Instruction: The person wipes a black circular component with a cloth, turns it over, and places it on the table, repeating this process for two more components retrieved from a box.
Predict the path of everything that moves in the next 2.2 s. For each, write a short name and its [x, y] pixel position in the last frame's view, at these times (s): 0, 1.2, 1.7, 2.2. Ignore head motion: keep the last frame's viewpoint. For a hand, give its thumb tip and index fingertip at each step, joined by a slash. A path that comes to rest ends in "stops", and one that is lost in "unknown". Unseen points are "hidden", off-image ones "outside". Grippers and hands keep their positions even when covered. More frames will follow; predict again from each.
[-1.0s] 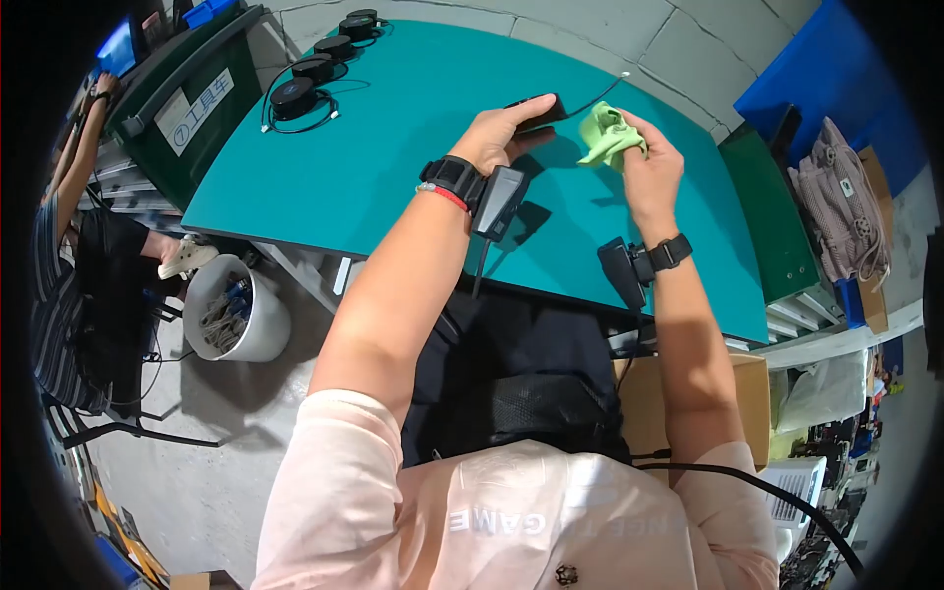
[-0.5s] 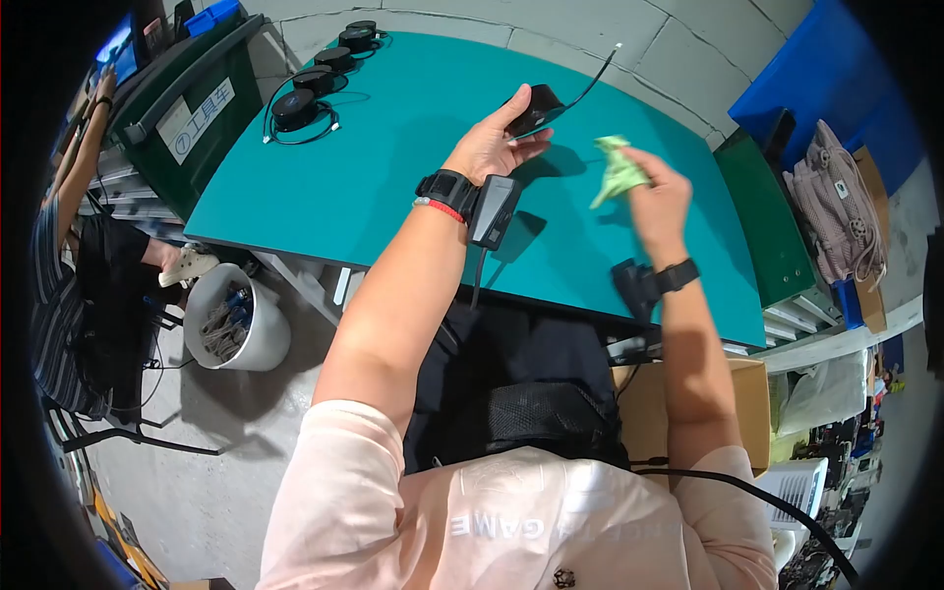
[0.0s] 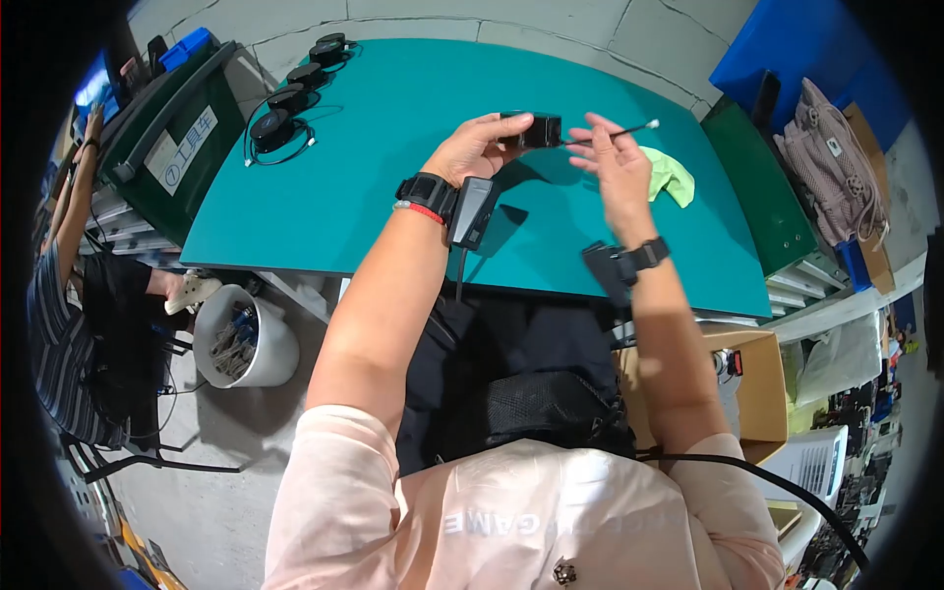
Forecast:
black round component with cable: [534, 130] [570, 145] [572, 149] [561, 141]
left hand: [527, 115]/[531, 117] [537, 131]/[537, 120] [550, 139]/[552, 141] [544, 134]/[548, 126]
right hand: [597, 132]/[587, 121] [602, 154]/[579, 125] [609, 153]/[584, 130] [590, 148]/[569, 144]

